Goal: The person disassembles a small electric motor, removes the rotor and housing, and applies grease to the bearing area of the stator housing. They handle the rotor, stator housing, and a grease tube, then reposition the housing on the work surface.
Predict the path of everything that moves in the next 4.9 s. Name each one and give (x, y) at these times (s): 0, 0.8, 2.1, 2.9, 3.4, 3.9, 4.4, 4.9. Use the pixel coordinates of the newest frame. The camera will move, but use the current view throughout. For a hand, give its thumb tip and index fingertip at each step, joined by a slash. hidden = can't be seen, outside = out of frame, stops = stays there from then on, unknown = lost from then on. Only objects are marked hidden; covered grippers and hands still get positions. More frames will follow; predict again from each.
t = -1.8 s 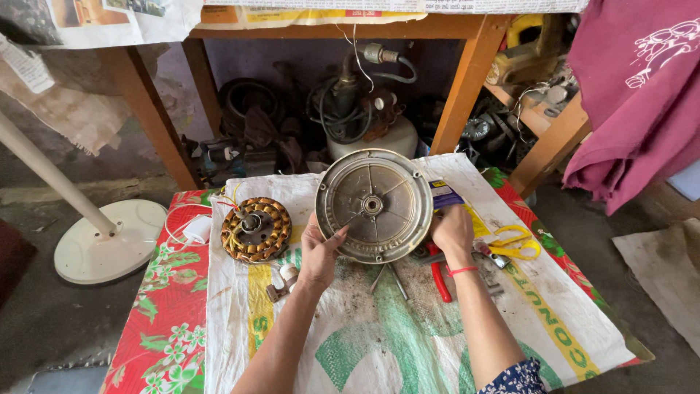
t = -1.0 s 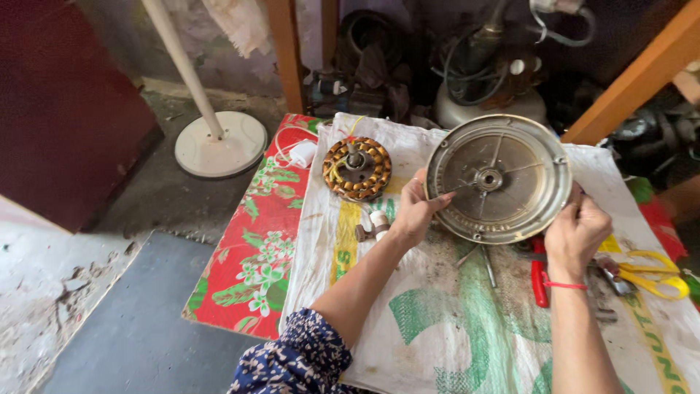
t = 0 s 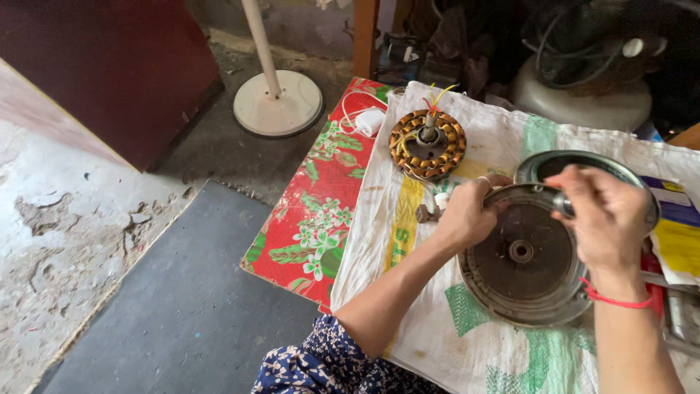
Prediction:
small black and silver ball bearing: (564, 204) (399, 171) (377, 191) stops
left hand: (496, 200)/(505, 181) (401, 185)/(392, 149) (365, 190)/(376, 172) (366, 192)/(376, 176) stops
right hand: (569, 172)/(553, 187) (430, 165)/(399, 151) (381, 209)/(384, 180) (375, 212)/(380, 181) (375, 212)/(385, 180) (371, 216)/(386, 180) (373, 215)/(380, 176) (372, 215)/(379, 180)

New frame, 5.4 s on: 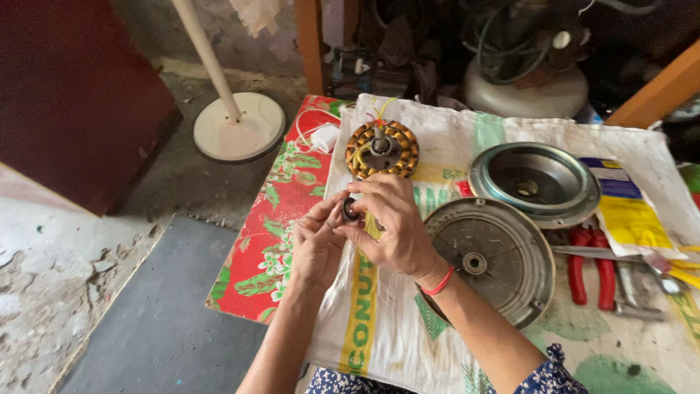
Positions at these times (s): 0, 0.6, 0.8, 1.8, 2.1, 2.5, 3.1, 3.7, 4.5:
round metal motor end cover with cream back: (482, 264) (455, 267) (467, 268) (493, 241) (491, 231) (486, 232) (485, 221) (484, 221) (495, 242)
small black and silver ball bearing: (351, 209) (578, 183) (592, 179) (602, 191) (594, 190) (577, 209) (570, 251) (597, 218) (594, 183)
left hand: (340, 213)/(345, 193) (412, 233)/(391, 204) (413, 243)/(399, 213) (446, 197)/(453, 193) (440, 194)/(444, 193) (450, 204)/(443, 194) (438, 198)/(425, 185) (439, 193)/(430, 188) (457, 202)/(449, 198)
right hand: (342, 229)/(355, 205) (555, 180)/(583, 164) (573, 181)/(599, 168) (582, 191)/(611, 177) (575, 194)/(598, 173) (568, 221)/(576, 195) (561, 268)/(566, 253) (583, 234)/(591, 209) (569, 195)/(587, 171)

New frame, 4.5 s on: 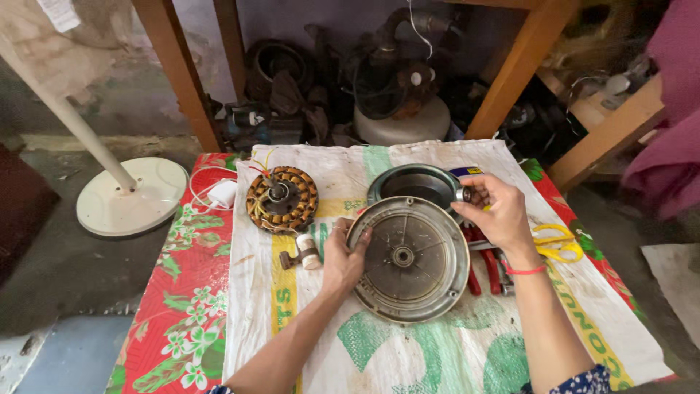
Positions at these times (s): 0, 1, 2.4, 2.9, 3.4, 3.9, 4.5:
round metal motor end cover with cream back: (407, 258) (394, 236) stops
small black and silver ball bearing: (465, 194) (346, 202) stops
left hand: (369, 230)/(362, 227) (354, 225)/(344, 221) stops
right hand: (452, 207)/(459, 186) (421, 254)/(401, 228) (406, 265)/(400, 236) (401, 273)/(388, 242) (404, 272)/(399, 244) (405, 269)/(398, 240) (397, 271)/(388, 245)

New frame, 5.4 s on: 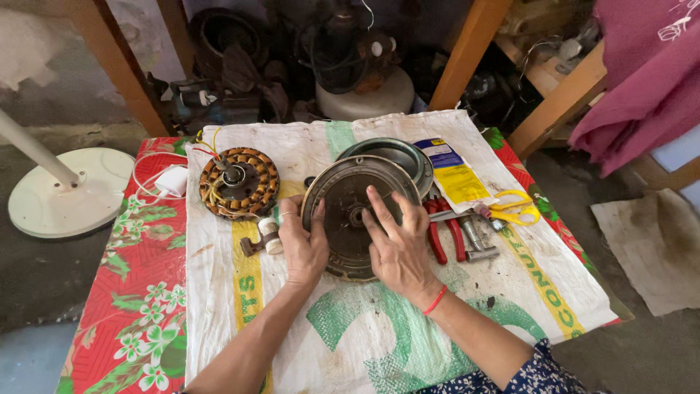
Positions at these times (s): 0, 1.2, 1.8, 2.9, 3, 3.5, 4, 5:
right hand: (375, 243)/(367, 214) (373, 245)/(364, 222) (375, 241)/(367, 215) (370, 249)/(354, 221) (374, 243)/(358, 213) (376, 241)/(370, 214) (380, 242)/(366, 209) (380, 238)/(366, 216)

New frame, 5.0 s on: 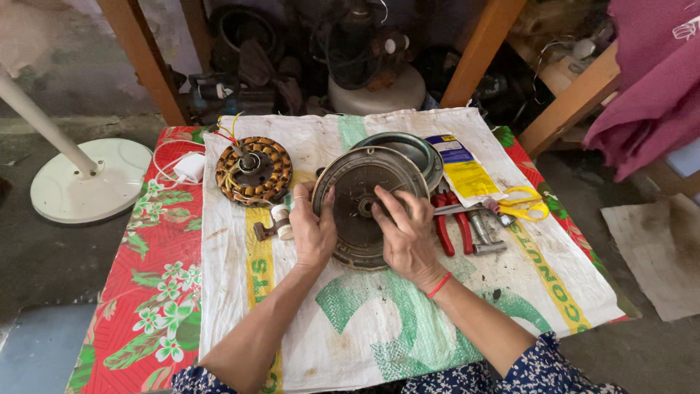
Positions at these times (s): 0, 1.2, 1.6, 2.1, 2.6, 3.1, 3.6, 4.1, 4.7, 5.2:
round metal motor end cover with cream back: (371, 207) (376, 209) (375, 208) (373, 208) (372, 207) (374, 208) (376, 213) (382, 216) (377, 201) (389, 195)
left hand: (331, 189)/(321, 188) (336, 192)/(327, 189) (337, 191)/(328, 189) (332, 190)/(323, 191) (332, 189)/(325, 189) (335, 187)/(324, 191) (345, 200)/(342, 188) (344, 201)/(345, 185) (343, 193)/(340, 180) (362, 208)/(358, 186)
right hand: (388, 227)/(376, 206) (373, 219)/(382, 192) (367, 229)/(370, 203) (365, 234)/(370, 214) (366, 230)/(375, 201) (411, 213)/(410, 194) (424, 202)/(445, 179) (425, 202)/(441, 178) (385, 226)/(374, 198) (384, 224)/(376, 203)

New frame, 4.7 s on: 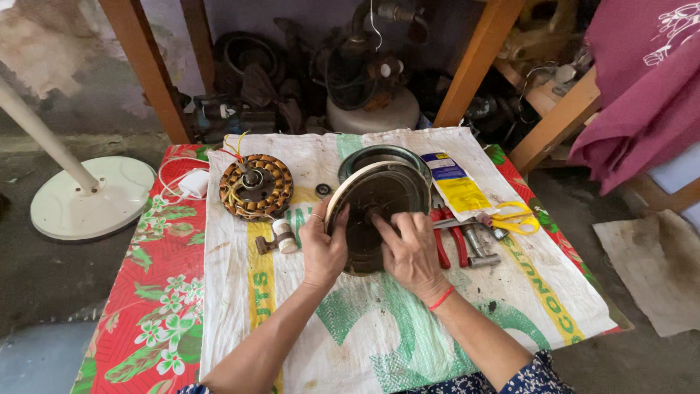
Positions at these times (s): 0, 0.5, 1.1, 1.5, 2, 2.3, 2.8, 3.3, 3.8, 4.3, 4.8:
round metal motor end cover with cream back: (377, 217) (388, 211) (387, 219) (398, 213) (408, 217) (408, 222) (400, 230) (414, 227) (406, 232) (393, 218) (374, 212)
left hand: (345, 209)/(342, 197) (363, 223)/(360, 202) (385, 252)/(385, 186) (397, 271)/(387, 187) (372, 282)/(349, 178) (409, 327)/(380, 196) (366, 216)/(374, 194) (402, 244)/(395, 219) (409, 256)/(407, 230) (356, 224)/(394, 222) (326, 214)/(379, 207)
right hand: (385, 241)/(374, 213) (384, 239)/(376, 218) (393, 249)/(385, 215) (402, 260)/(384, 218) (420, 243)/(403, 237) (421, 241)/(406, 235) (404, 277)/(385, 248) (448, 231)/(450, 198) (436, 239)/(440, 203) (399, 246)/(420, 197) (406, 270)/(411, 234)

